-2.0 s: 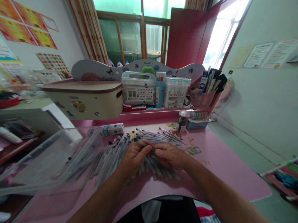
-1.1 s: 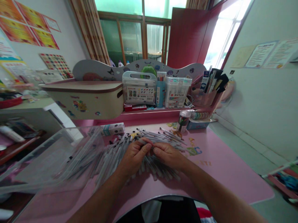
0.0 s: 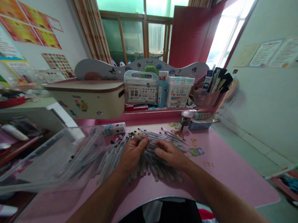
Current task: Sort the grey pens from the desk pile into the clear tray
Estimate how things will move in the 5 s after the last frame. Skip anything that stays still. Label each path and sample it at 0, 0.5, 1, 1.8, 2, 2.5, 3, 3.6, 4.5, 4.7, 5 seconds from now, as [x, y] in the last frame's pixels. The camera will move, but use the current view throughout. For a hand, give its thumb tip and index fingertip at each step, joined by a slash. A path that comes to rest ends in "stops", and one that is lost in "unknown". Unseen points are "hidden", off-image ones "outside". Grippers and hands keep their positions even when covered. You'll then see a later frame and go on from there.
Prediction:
grey pen: [150, 143] [145, 158] [145, 143] [147, 141] [147, 141] [146, 141] [146, 141] [146, 140] [115, 133] [133, 135] [143, 148]
left hand: [147, 138]/[148, 141] [154, 144]/[156, 142] [152, 147]/[154, 139] [148, 138]/[151, 139] [147, 138]/[151, 139] [147, 138]/[151, 139] [147, 138]/[150, 139] [146, 138]/[149, 138] [116, 128]/[121, 127] [139, 134]/[139, 132] [144, 137]/[146, 144]
right hand: [154, 149]/[153, 150] [161, 138]/[162, 147] [163, 134]/[166, 144] [161, 140]/[164, 146] [162, 139]/[163, 142] [163, 138]/[164, 144] [161, 139]/[163, 147] [161, 142]/[163, 143] [162, 138]/[165, 141] [161, 139]/[163, 143] [158, 148]/[157, 146]

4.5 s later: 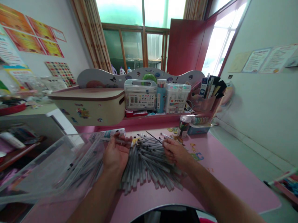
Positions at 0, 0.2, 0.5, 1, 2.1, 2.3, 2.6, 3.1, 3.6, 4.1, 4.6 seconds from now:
grey pen: [115, 140] [132, 141] [143, 155] [152, 164] [90, 129] hidden hidden hidden hidden hidden hidden
grey pen: hidden hidden hidden hidden hidden hidden hidden [172, 137] [153, 138] [153, 144] [152, 144]
left hand: [117, 134]/[121, 134] [139, 140]/[139, 138] [144, 143]/[146, 150] [154, 151]/[158, 149] [104, 139]/[105, 134] unknown
right hand: [161, 143]/[165, 147] [160, 145]/[162, 148] [158, 154]/[156, 152] [162, 147]/[162, 141] [178, 140]/[177, 142] [178, 141]/[177, 143] [179, 142]/[177, 143] [179, 142]/[178, 143] [163, 147]/[160, 146] [159, 153]/[154, 157] [158, 152]/[155, 157]

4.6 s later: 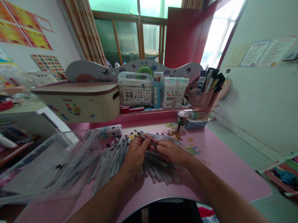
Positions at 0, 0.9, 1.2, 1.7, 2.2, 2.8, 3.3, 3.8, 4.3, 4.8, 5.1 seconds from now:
grey pen: [149, 139] [147, 139] [148, 140] [146, 139] [147, 139] [147, 140] [141, 155] [142, 151] [146, 141] stops
left hand: [152, 138]/[152, 140] [151, 137]/[150, 138] [152, 138]/[150, 139] [151, 138]/[150, 139] [151, 138]/[150, 139] [150, 138]/[148, 138] [152, 139]/[150, 136] [152, 143]/[154, 142] [150, 140]/[149, 133] [144, 134]/[145, 134] [143, 136]/[146, 135]
right hand: [155, 147]/[152, 152] [153, 147]/[148, 145] [153, 148]/[153, 153] [152, 147]/[148, 149] [154, 148]/[150, 149] [153, 146]/[152, 151] [162, 142]/[161, 140] [158, 138]/[163, 147] [163, 133]/[167, 141] [160, 139]/[162, 142] [162, 136]/[163, 146]

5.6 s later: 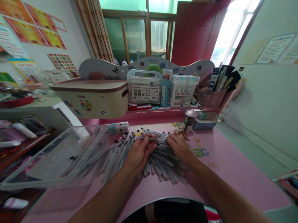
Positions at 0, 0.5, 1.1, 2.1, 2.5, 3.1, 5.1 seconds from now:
grey pen: [152, 139] [151, 140] [151, 140] [135, 134] [146, 146] [155, 157] hidden
left hand: [148, 137]/[150, 136] [148, 138]/[149, 137] [149, 138]/[150, 137] [133, 130]/[136, 130] [150, 138]/[150, 135] [153, 142]/[159, 140] [83, 129]/[86, 127]
right hand: [167, 138]/[169, 146] [166, 140]/[167, 143] [167, 137]/[167, 144] [169, 136]/[174, 141] [168, 137]/[169, 142] [167, 143]/[163, 139] [181, 138]/[182, 140]

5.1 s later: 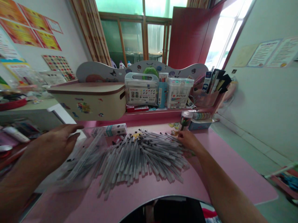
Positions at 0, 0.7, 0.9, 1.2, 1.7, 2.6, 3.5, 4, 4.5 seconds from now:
grey pen: [173, 136] [175, 127] [161, 131] [155, 144] [152, 144] [152, 144] [149, 142] [142, 161] [146, 144]
left hand: [81, 131]/[83, 129] [156, 142]/[156, 136] [156, 141]/[154, 132] [157, 142]/[157, 141] [154, 142]/[153, 140] [152, 142]/[152, 141] [149, 139]/[148, 139] [155, 149]/[154, 145] [153, 150]/[154, 140]
right hand: [178, 138]/[178, 140] [176, 133]/[178, 133] [166, 138]/[166, 137] [157, 150]/[156, 152] [155, 148]/[158, 155] [157, 149]/[160, 156] [156, 150]/[154, 153] [161, 139]/[163, 148] [164, 134]/[166, 144]

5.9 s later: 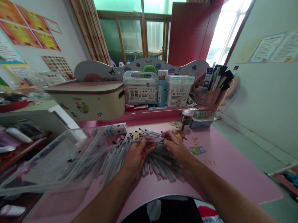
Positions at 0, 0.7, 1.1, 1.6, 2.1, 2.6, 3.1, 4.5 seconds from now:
grey pen: [147, 141] [147, 141] [147, 141] [146, 142] [124, 137] [146, 150] [154, 160] hidden
left hand: [147, 138]/[150, 138] [147, 138]/[150, 139] [146, 138]/[149, 139] [144, 138]/[149, 140] [124, 132]/[127, 131] [146, 140]/[148, 142] [154, 146]/[158, 145] unknown
right hand: [162, 140]/[162, 141] [162, 140]/[162, 142] [162, 140]/[164, 146] [161, 146]/[162, 145] [167, 139]/[171, 140] [167, 148]/[164, 143] [163, 148]/[157, 146] [177, 136]/[178, 139]

